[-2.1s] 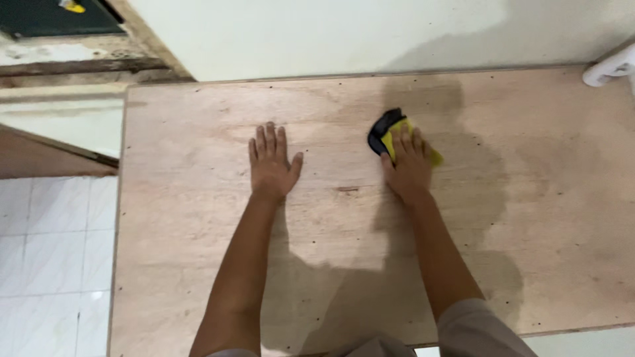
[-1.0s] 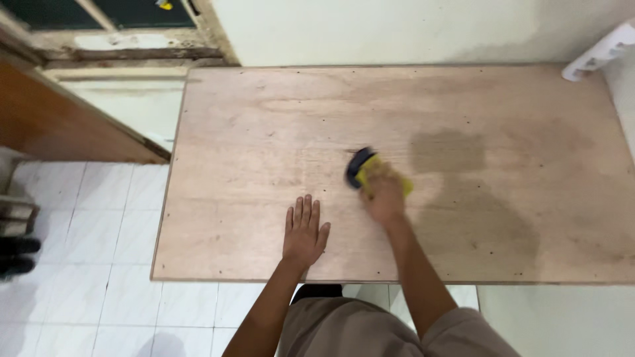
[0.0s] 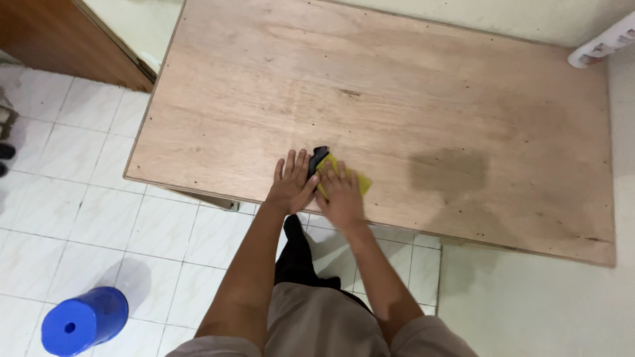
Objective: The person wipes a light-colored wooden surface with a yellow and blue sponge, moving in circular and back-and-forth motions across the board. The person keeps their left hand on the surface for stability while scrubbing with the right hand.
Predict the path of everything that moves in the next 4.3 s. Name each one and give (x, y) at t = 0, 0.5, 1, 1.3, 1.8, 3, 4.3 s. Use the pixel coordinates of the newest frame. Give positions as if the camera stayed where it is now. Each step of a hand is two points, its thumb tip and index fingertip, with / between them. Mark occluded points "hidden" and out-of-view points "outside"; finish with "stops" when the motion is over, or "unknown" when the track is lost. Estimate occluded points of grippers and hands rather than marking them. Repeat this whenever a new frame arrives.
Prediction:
yellow and dark blue sponge cloth: (335, 173) (412, 194) (331, 170) (348, 204) (407, 146) (349, 124) (347, 153)
left hand: (317, 181)/(307, 155) (318, 183)/(309, 154) (313, 173)/(300, 150) (312, 178)/(301, 153) (314, 176)/(300, 150) (319, 137)/(307, 110) (319, 128)/(309, 103)
right hand: (320, 192)/(324, 171) (399, 209)/(408, 188) (317, 193)/(321, 174) (338, 220)/(339, 199) (390, 153)/(406, 137) (336, 140)/(342, 120) (342, 172)/(338, 151)

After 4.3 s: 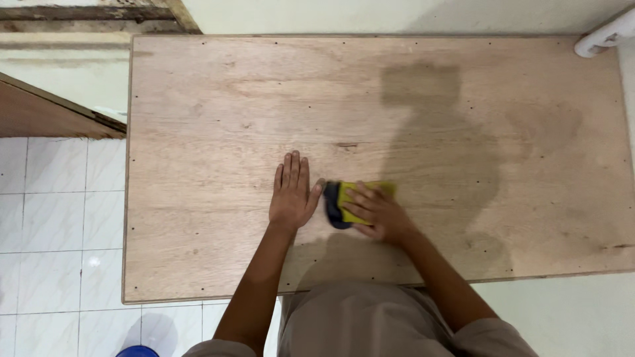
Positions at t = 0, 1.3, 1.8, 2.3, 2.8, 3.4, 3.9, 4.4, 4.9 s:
yellow and dark blue sponge cloth: (354, 203) (412, 141) (336, 178) (403, 120) (343, 181) (384, 120) (378, 187) (369, 126) (388, 155)
right hand: (353, 225)/(344, 201) (399, 157)/(408, 133) (330, 201)/(323, 176) (387, 134)/(400, 113) (340, 206)/(332, 181) (368, 139)/(378, 117) (376, 209)/(370, 185) (357, 145)/(363, 123) (383, 175)/(384, 154)

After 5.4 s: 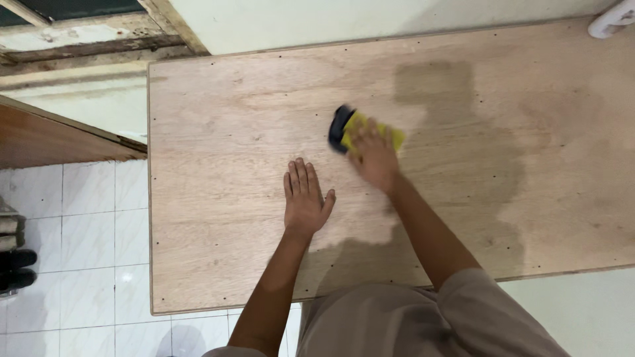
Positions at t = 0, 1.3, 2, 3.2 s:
yellow and dark blue sponge cloth: (360, 133) (388, 174) (342, 123) (345, 159)
left hand: (331, 188)/(307, 163) (321, 174)/(301, 149) (315, 142)/(297, 121) (316, 144)/(297, 122)
right hand: (350, 153)/(352, 127) (391, 192)/(378, 172) (336, 142)/(330, 122) (343, 179)/(334, 157)

